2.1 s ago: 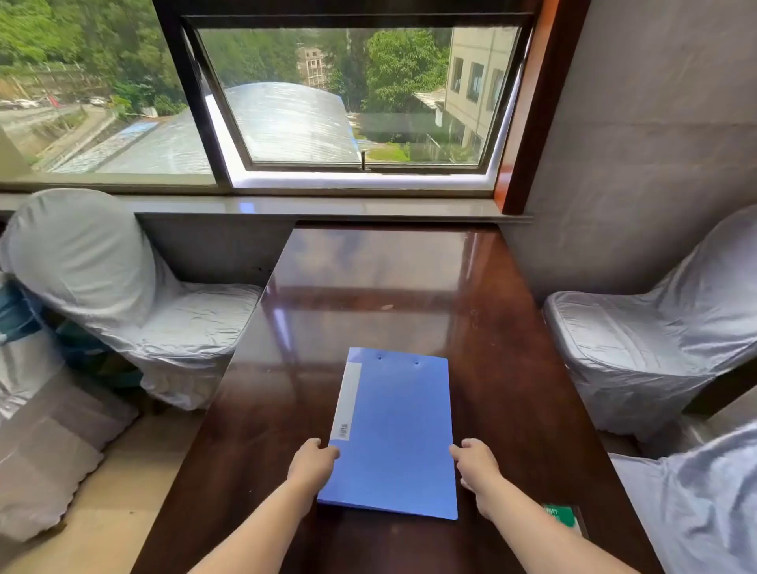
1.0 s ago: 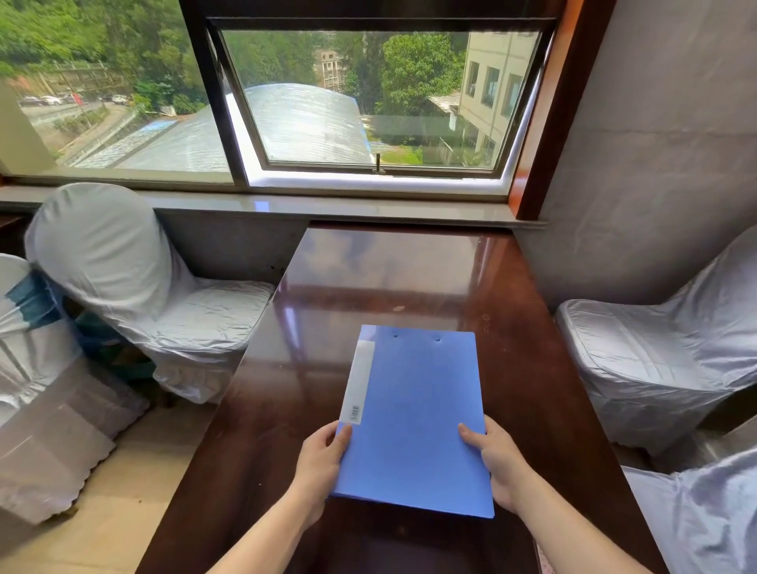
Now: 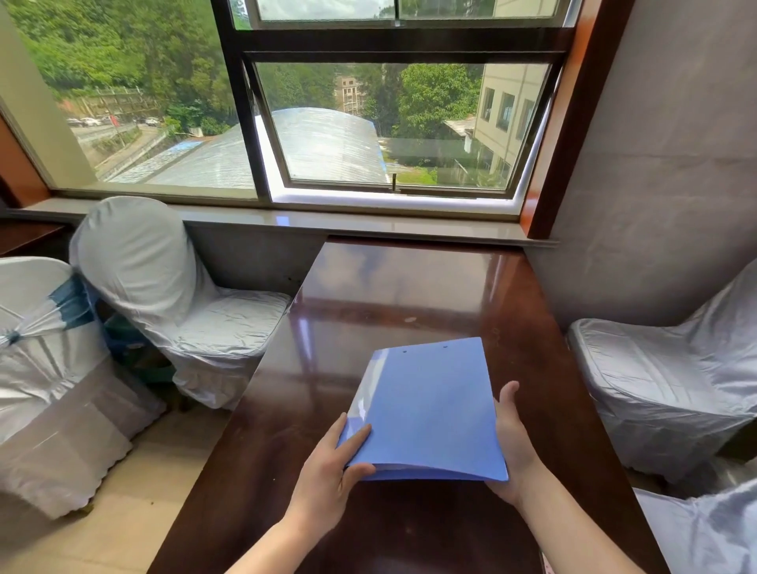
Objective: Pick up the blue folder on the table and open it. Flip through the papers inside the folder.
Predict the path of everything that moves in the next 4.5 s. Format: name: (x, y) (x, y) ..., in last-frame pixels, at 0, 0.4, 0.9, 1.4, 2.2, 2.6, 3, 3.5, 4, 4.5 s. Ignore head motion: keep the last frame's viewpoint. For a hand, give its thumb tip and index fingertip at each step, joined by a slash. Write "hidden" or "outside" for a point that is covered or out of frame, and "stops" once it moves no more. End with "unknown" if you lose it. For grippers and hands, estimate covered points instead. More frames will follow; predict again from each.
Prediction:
blue folder: (426, 408) (426, 403) (391, 392) (373, 375) (338, 370) (340, 362) stops
clipped paper menu pages: hidden (435, 460) (425, 407) (433, 397) (422, 372) (426, 361) (430, 355) (431, 349) (436, 362) (395, 361)
left hand: (370, 459)/(363, 424) (362, 452)/(361, 428) (320, 413)/(348, 421) (332, 413)/(339, 399) (336, 439)/(338, 417) (343, 435)/(356, 428) (347, 437)/(357, 428) (350, 437)/(361, 428) (353, 440)/(350, 411) (381, 456)/(368, 396)
right hand: (509, 382)/(448, 389) (492, 375)/(447, 380) (465, 437)/(463, 401) (475, 422)/(473, 389) (477, 409)/(489, 367) (475, 424)/(490, 365) (475, 402)/(479, 394) (485, 383)/(482, 370) (488, 362)/(470, 358) (339, 419)/(336, 376)

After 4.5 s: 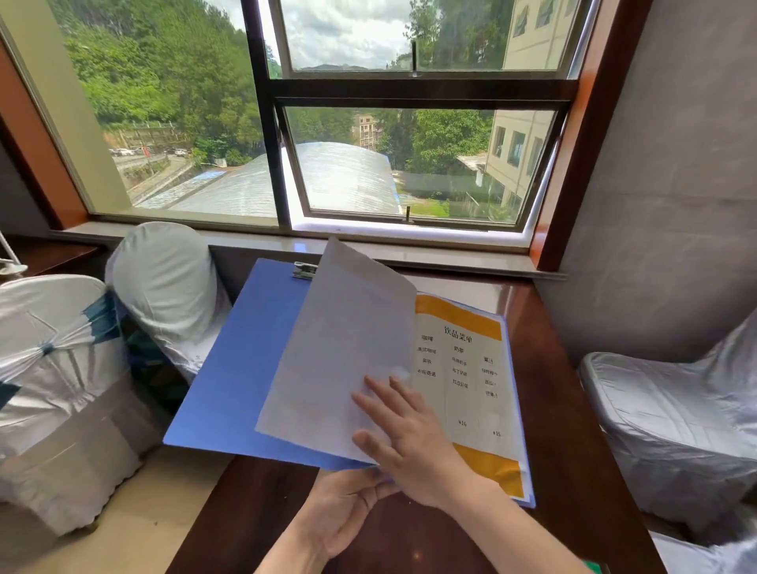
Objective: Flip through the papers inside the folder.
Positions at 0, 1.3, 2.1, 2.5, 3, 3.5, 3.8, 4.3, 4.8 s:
blue folder: (361, 381) (360, 365) (366, 371) (359, 373) (370, 398) (361, 397) (367, 390) stops
clipped paper menu pages: (408, 379) (398, 361) (404, 362) (398, 362) (405, 384) (395, 391) (396, 383) (393, 374) (391, 385)
left hand: (393, 469)/(381, 412) (373, 438)/(371, 399) (385, 445)/(378, 405) (380, 443)/(375, 406) (394, 474)/(386, 421) (375, 440)/(389, 419) (365, 428)/(376, 406) (357, 414)/(361, 389) (355, 439)/(350, 416)
right hand: (356, 430)/(352, 392) (503, 428)/(514, 396) (505, 408)/(508, 408) (512, 380)/(514, 375) (361, 462)/(363, 407) (359, 441)/(355, 415) (433, 417)/(440, 383) (490, 435)/(502, 396) (483, 430)/(511, 382)

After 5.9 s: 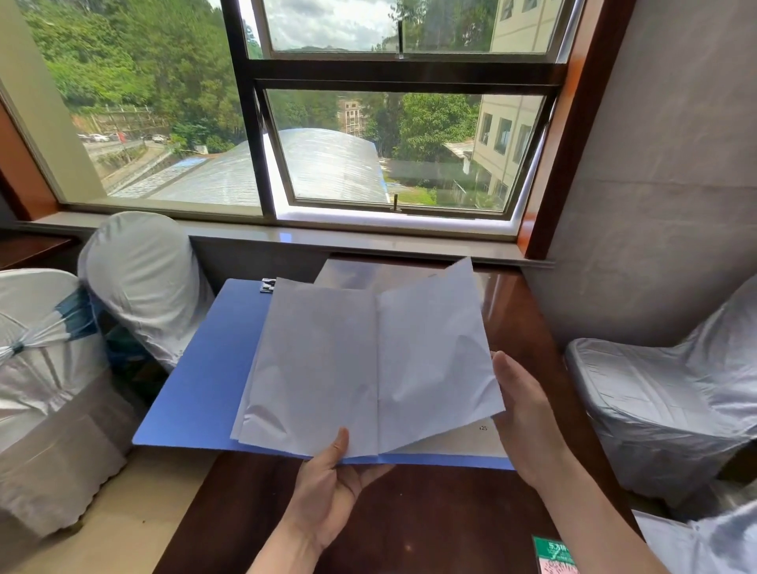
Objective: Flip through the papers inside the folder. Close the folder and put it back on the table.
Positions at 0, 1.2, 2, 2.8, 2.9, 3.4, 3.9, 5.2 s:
blue folder: (349, 376) (352, 376) (358, 382) (384, 413) (390, 418) (409, 443) (432, 440) (422, 461)
clipped paper menu pages: (381, 369) (390, 369) (386, 374) (399, 414) (399, 419) (412, 443) (460, 443) hidden
left hand: (349, 429)/(358, 410) (379, 448)/(374, 395) (366, 454)/(357, 405) (319, 435)/(315, 415) (326, 435)/(323, 417) (373, 442)/(372, 424) (423, 487)/(410, 440) (360, 519)/(356, 485)
right hand: (490, 355)/(459, 354) (348, 451)/(348, 397) (485, 423)/(485, 413) (492, 439)/(492, 422) (488, 441)/(487, 425) (475, 461)/(474, 447) (492, 427)/(462, 442) (480, 492)/(469, 490)

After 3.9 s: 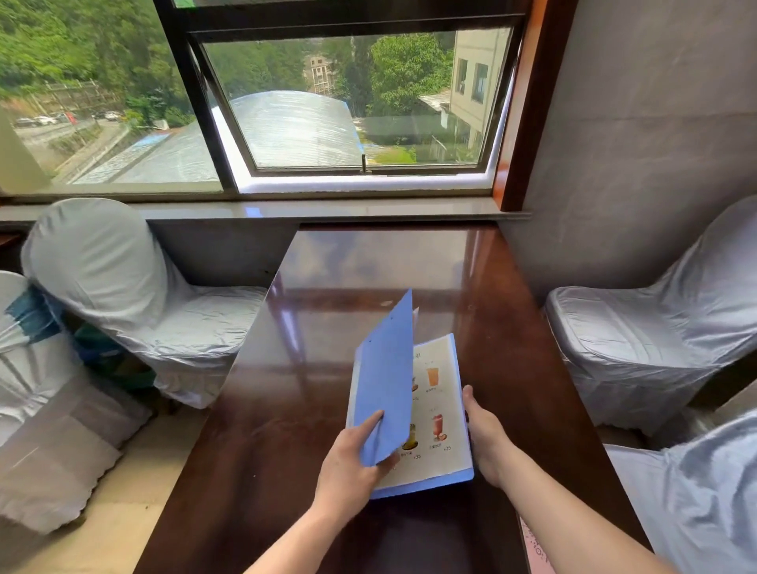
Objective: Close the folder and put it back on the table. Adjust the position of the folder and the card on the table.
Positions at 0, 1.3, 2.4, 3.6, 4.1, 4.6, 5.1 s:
blue folder: (405, 408) (399, 428) (393, 426) (409, 467) (412, 480) (418, 487) (427, 486)
green and pink QR code card: (536, 550) (536, 550) (536, 550) (536, 550) (536, 550) (536, 550) (573, 546)
left hand: (396, 456)/(381, 411) (340, 491)/(335, 458) (336, 483)/(349, 434) (342, 530)/(351, 491) (343, 515)/(346, 472) (357, 528)/(367, 485) (385, 524)/(376, 474)
right hand: (465, 388)/(437, 406) (458, 452)/(448, 450) (456, 457)/(450, 443) (480, 513)/(472, 485) (495, 505)/(482, 484) (487, 514)/(480, 491) (576, 517)/(570, 501)

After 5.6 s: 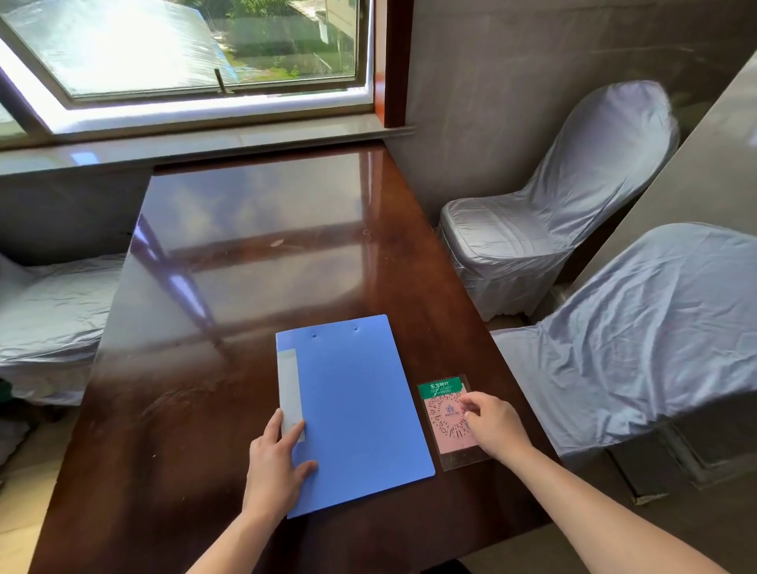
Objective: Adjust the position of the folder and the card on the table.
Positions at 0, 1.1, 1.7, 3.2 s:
left hand: (312, 461)/(299, 419) (321, 457)/(309, 416) (320, 455)/(307, 414) (324, 454)/(316, 420)

